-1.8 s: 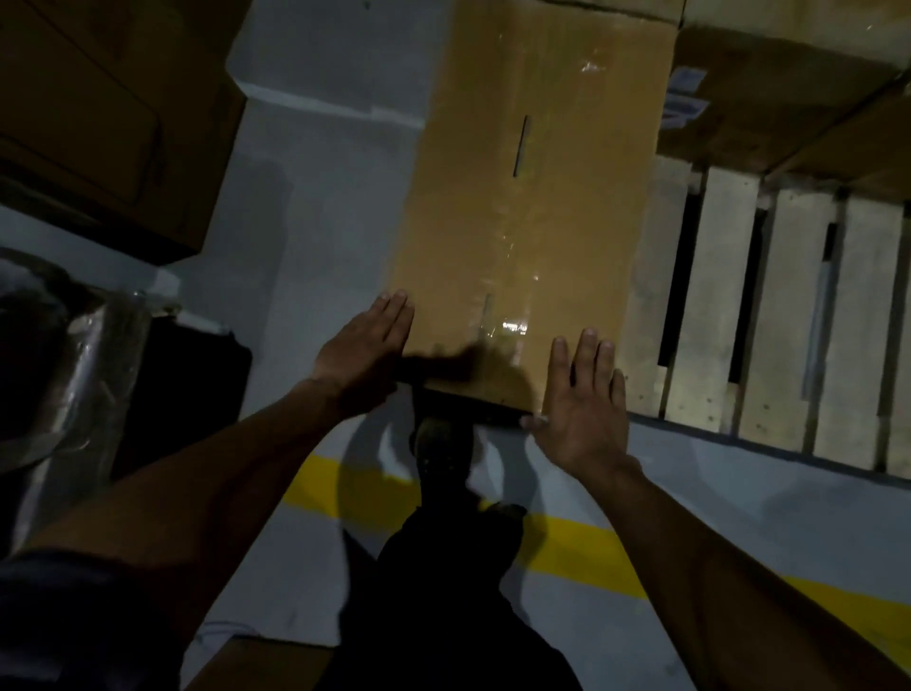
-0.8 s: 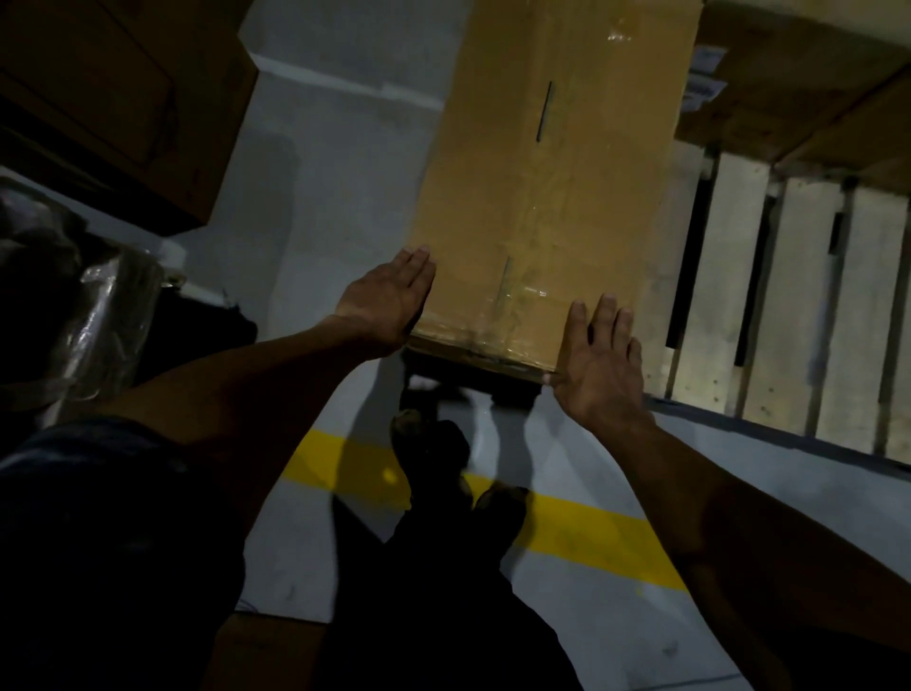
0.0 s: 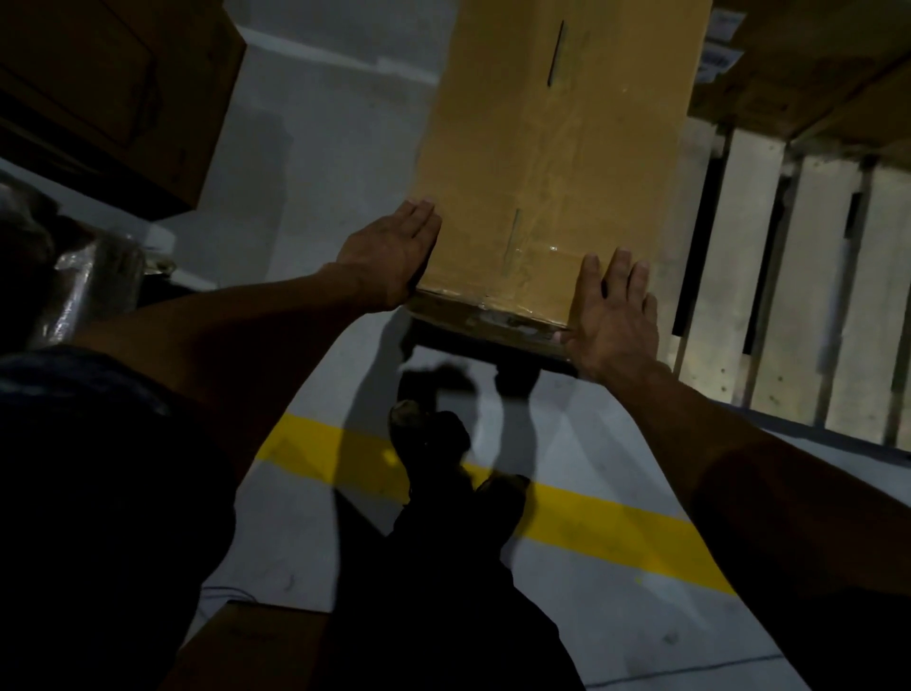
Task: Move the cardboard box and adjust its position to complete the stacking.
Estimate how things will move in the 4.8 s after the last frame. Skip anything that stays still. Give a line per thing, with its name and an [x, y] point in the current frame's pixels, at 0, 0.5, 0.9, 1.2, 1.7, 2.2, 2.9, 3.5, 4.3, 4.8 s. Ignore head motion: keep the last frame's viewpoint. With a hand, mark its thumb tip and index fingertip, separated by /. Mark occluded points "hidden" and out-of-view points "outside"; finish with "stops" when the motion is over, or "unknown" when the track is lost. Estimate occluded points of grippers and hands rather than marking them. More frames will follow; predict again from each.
left hand: [411, 280]/[431, 200] [414, 273]/[434, 195] [433, 315]/[426, 273] [438, 369]/[421, 303] [579, 446]/[545, 314] outside/[905, 390] unknown
right hand: [560, 332]/[599, 252] [563, 327]/[603, 245] [587, 375]/[610, 346] [643, 456]/[676, 411] outside outside unknown

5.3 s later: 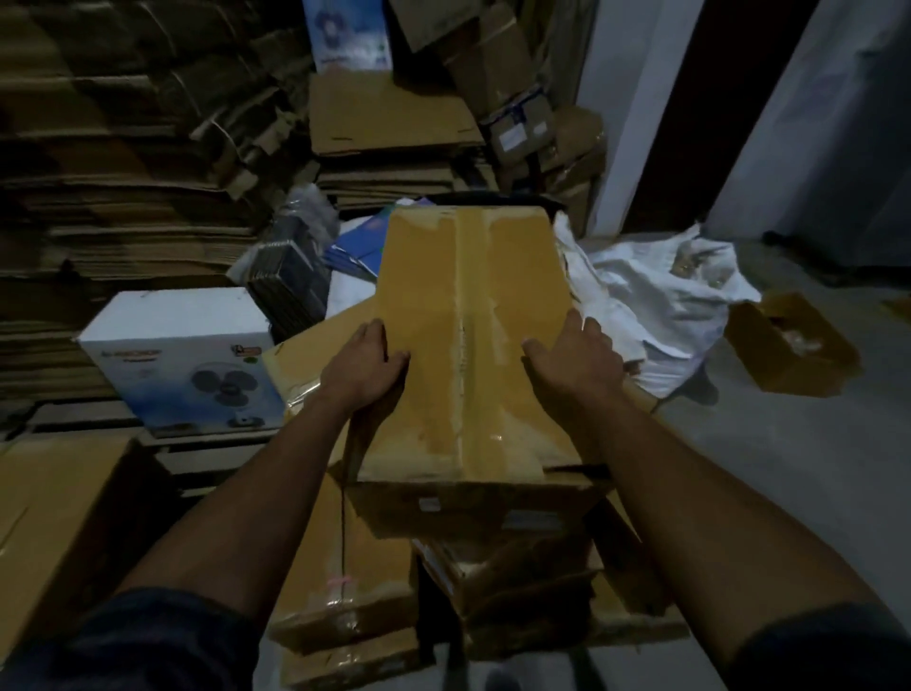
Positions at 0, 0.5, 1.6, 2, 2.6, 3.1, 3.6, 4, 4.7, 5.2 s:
worn cardboard box with tan tape and a torn corner: [470, 349] [463, 368] [287, 518] outside outside hidden hidden outside outside outside
left hand: [406, 349]/[380, 342] [439, 302]/[388, 319] [153, 520]/[92, 577] outside unknown
right hand: [528, 333]/[576, 309] [519, 306]/[567, 284] [325, 408]/[342, 334] outside/[32, 633] outside unknown

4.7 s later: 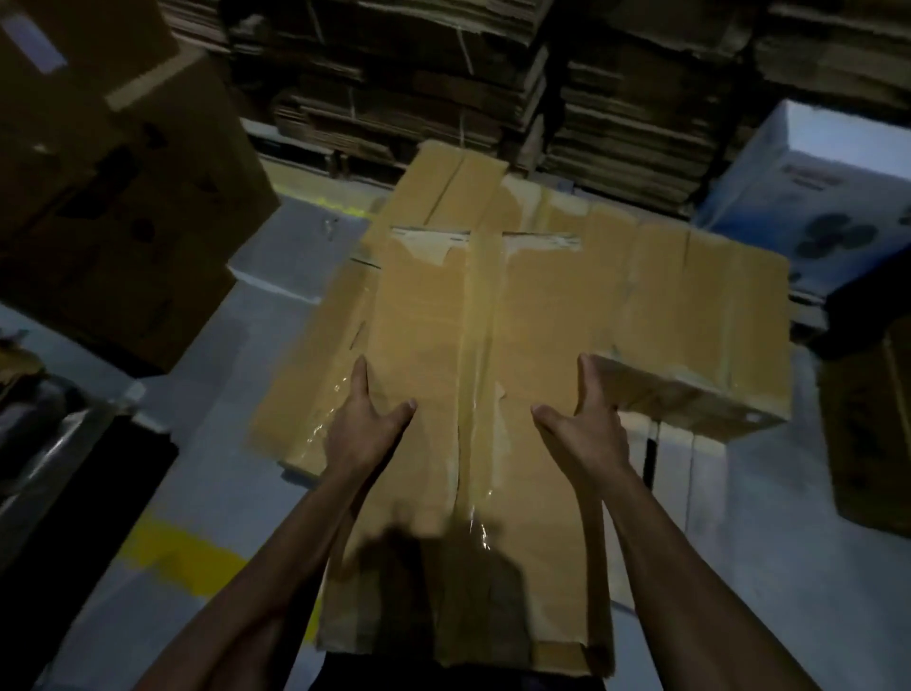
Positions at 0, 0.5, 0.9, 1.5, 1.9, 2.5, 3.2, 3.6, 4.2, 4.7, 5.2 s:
worn cardboard box with tan tape and a torn corner: [477, 435] [462, 471] [456, 460] [460, 433] [460, 436] [459, 427] [458, 424] [461, 419] [463, 412] stops
left hand: [412, 398]/[354, 354] [420, 432]/[381, 396] [420, 436]/[393, 401] [433, 413]/[403, 382] [426, 417]/[405, 382] [373, 533]/[378, 466] [375, 507]/[370, 476] [358, 509]/[369, 473] [352, 499]/[366, 470] [346, 499]/[365, 472] [355, 532]/[367, 492]
right hand: [537, 402]/[587, 353] [511, 443]/[558, 414] [496, 446]/[534, 423] [494, 424]/[526, 409] [488, 435]/[519, 421] [424, 543]/[475, 509] [439, 541]/[473, 504] [443, 533]/[475, 497] [447, 522]/[478, 485] [446, 525]/[479, 485] [447, 580]/[469, 561]

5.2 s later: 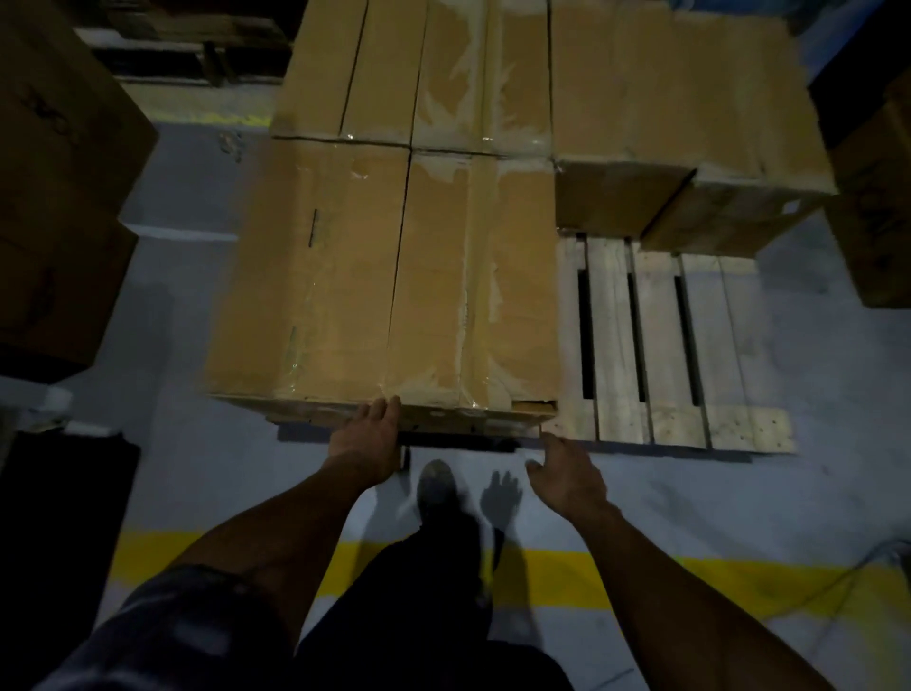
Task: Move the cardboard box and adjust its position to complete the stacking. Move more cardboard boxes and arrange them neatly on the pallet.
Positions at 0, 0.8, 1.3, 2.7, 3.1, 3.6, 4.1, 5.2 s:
left hand: [395, 440]/[393, 393] [687, 436]/[665, 400] outside outside outside outside outside outside
right hand: [527, 460]/[542, 435] [847, 532]/[859, 518] outside outside outside outside outside outside

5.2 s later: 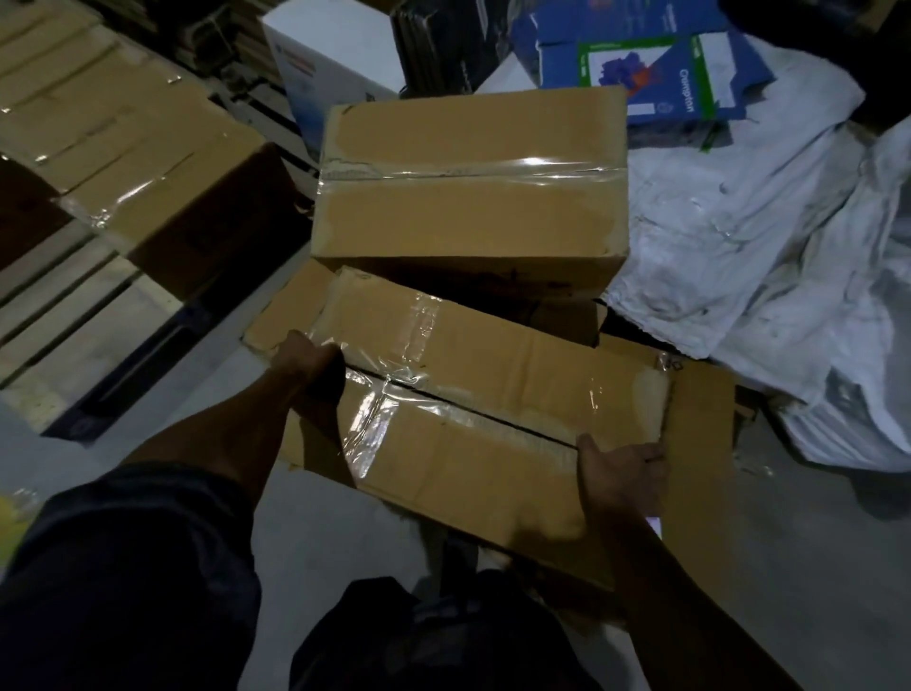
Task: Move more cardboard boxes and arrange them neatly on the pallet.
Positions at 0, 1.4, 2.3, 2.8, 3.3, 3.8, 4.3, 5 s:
cardboard box with shiny crossed clear tape and white labels: [477, 420] [463, 415] [199, 451] outside outside outside outside outside
left hand: [332, 349]/[303, 350] [434, 458]/[393, 484] [5, 537]/outside outside outside outside outside outside
right hand: [581, 432]/[666, 451] [469, 364]/[493, 309] [145, 425]/[206, 362] outside outside outside outside outside

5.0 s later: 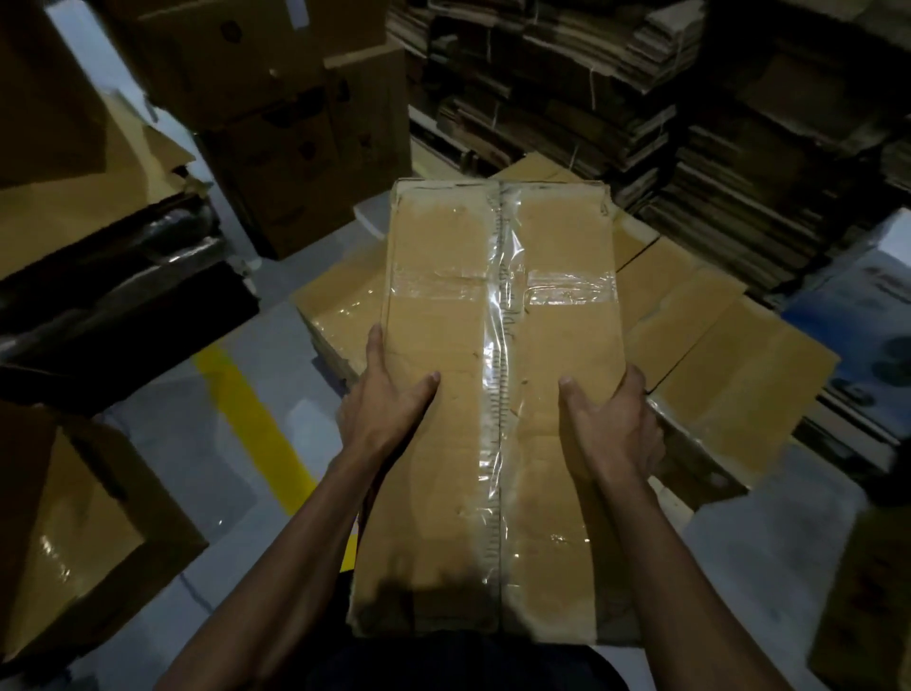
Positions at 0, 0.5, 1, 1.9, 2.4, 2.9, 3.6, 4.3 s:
cardboard box with shiny crossed clear tape and white labels: [498, 399] [478, 397] [501, 421] [531, 424] [536, 419] [532, 423] [522, 419] [530, 417]
left hand: [434, 369]/[370, 321] [448, 340]/[422, 288] [488, 370]/[467, 333] [509, 395]/[504, 377] [513, 395]/[499, 369] [516, 400]/[502, 365] [433, 462]/[443, 423] [416, 438]/[442, 424]
right hand: [570, 373]/[628, 360] [551, 400]/[607, 426] [564, 433]/[606, 462] [554, 443]/[585, 469] [561, 435]/[585, 461] [563, 441]/[596, 462] [472, 490]/[521, 499] [478, 513]/[516, 498]

